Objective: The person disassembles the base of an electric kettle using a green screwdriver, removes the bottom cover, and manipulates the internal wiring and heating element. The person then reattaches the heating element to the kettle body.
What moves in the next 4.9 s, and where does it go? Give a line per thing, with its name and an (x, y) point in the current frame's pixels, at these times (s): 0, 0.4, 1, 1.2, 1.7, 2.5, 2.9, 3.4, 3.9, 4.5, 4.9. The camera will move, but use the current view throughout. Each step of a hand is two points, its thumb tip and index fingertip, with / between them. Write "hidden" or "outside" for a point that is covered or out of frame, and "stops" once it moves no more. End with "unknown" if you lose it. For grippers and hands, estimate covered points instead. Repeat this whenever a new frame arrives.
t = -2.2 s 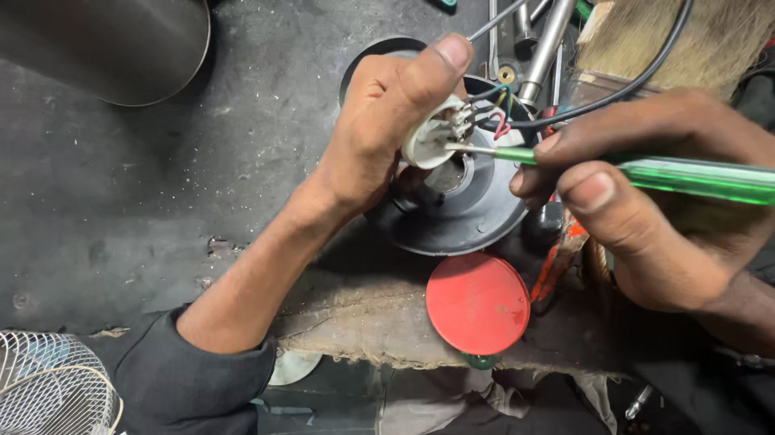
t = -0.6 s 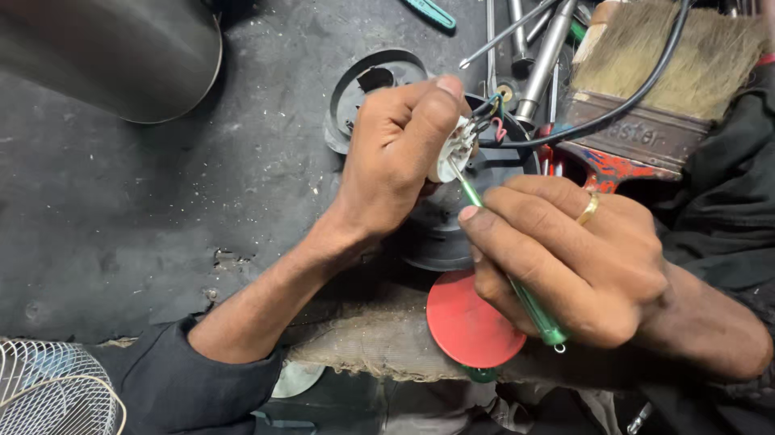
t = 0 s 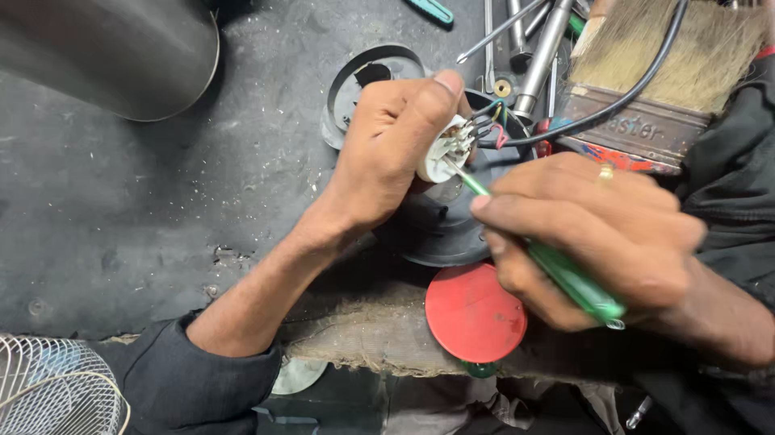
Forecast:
green-handled screwdriver: (540, 251) (596, 262) (605, 247) (591, 252) (578, 252) (573, 256) stops
left hand: (447, 76)/(466, 144) (435, 68)/(452, 156) (440, 71)/(464, 155) (438, 71)/(456, 157) (444, 80)/(452, 161) (439, 94)/(458, 152) (440, 93)/(453, 161) (442, 91)/(449, 164) (442, 91)/(450, 160) (443, 92)/(447, 168) (445, 93)/(454, 162)
right hand: (499, 213)/(494, 193) (532, 241)/(543, 204) (535, 224)/(531, 192) (522, 217)/(530, 185) (509, 224)/(509, 193) (502, 220)/(505, 194) (493, 218)/(501, 194) (494, 219)/(503, 195) (492, 212)/(496, 189) (490, 214)/(499, 193) (494, 211)/(501, 194)

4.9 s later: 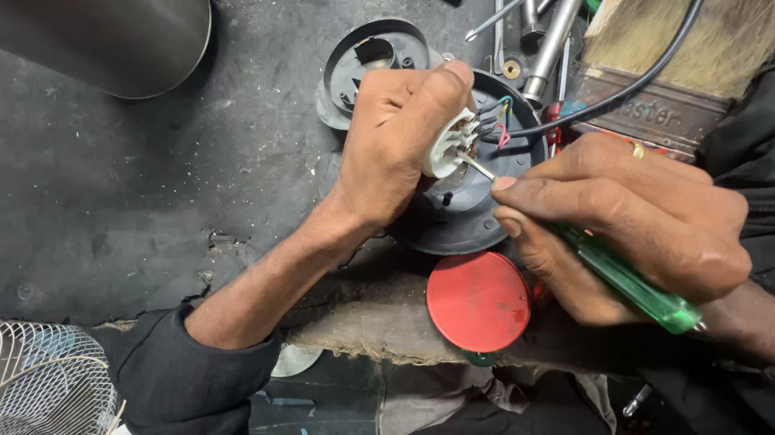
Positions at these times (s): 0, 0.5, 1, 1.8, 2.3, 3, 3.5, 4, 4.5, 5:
green-handled screwdriver: (584, 247) (594, 253) (594, 241) (570, 235) (691, 262) (546, 216) (653, 207) outside (751, 207) (732, 185)
white round kettle connector with power cord: (452, 144) (446, 134) (451, 113) (456, 113) (455, 98) (495, 136) (574, 107) (754, 24) (622, 110) (627, 83)
steel kettle with black handle: (113, 34) (113, 34) (113, 34) (113, 34) (113, 34) (113, 34) (113, 34) (113, 34) outside outside
left hand: (455, 71)/(462, 146) (450, 51)/(469, 136) (438, 25)/(473, 115) (425, 23)/(481, 115) (424, 25)/(462, 91) (514, 102)/outside (423, 7)/outside outside outside outside
right hand: (505, 198)/(513, 180) (526, 224)/(531, 186) (522, 190)/(531, 158) (507, 184)/(519, 155) (542, 200)/(567, 143) (499, 142)/(527, 80) (535, 160)/(664, 35) (726, 102)/outside (561, 176)/(689, 10) (538, 154)/(727, 5)

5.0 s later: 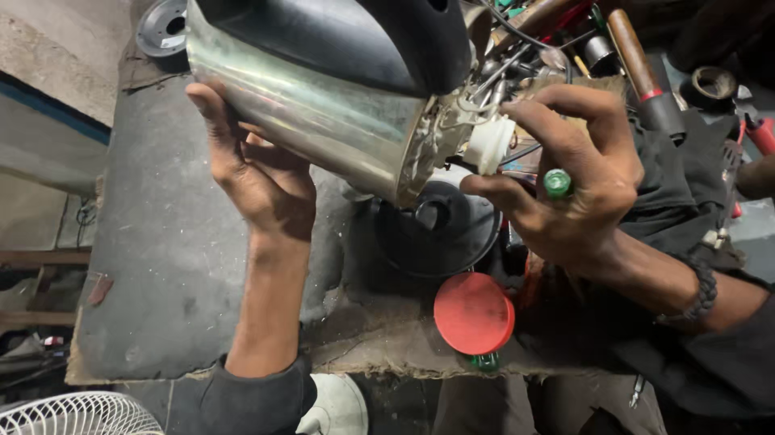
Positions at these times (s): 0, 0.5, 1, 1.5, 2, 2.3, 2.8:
green-handled screwdriver: (557, 184) (544, 175) (527, 187) (533, 188) (549, 171) (522, 188) (512, 204)
white round kettle connector with power cord: (488, 144) (485, 131) (480, 155) (489, 149) (504, 130) (479, 149) (464, 167)
steel kettle with black handle: (333, 97) (348, 96) (371, 107) (374, 108) (399, 105) (380, 116) (384, 124)
left hand: (190, 105)/(246, 71) (211, 110)/(271, 61) (251, 103)/(290, 64) (246, 104)/(299, 66) (292, 104)/(313, 71) (290, 102)/(303, 88) (312, 102)/(288, 95)
right hand: (460, 186)/(513, 106) (461, 167)/(514, 105) (452, 185)/(506, 118) (458, 175)/(512, 106) (470, 166)/(524, 103) (456, 176)/(502, 112) (449, 190)/(482, 132)

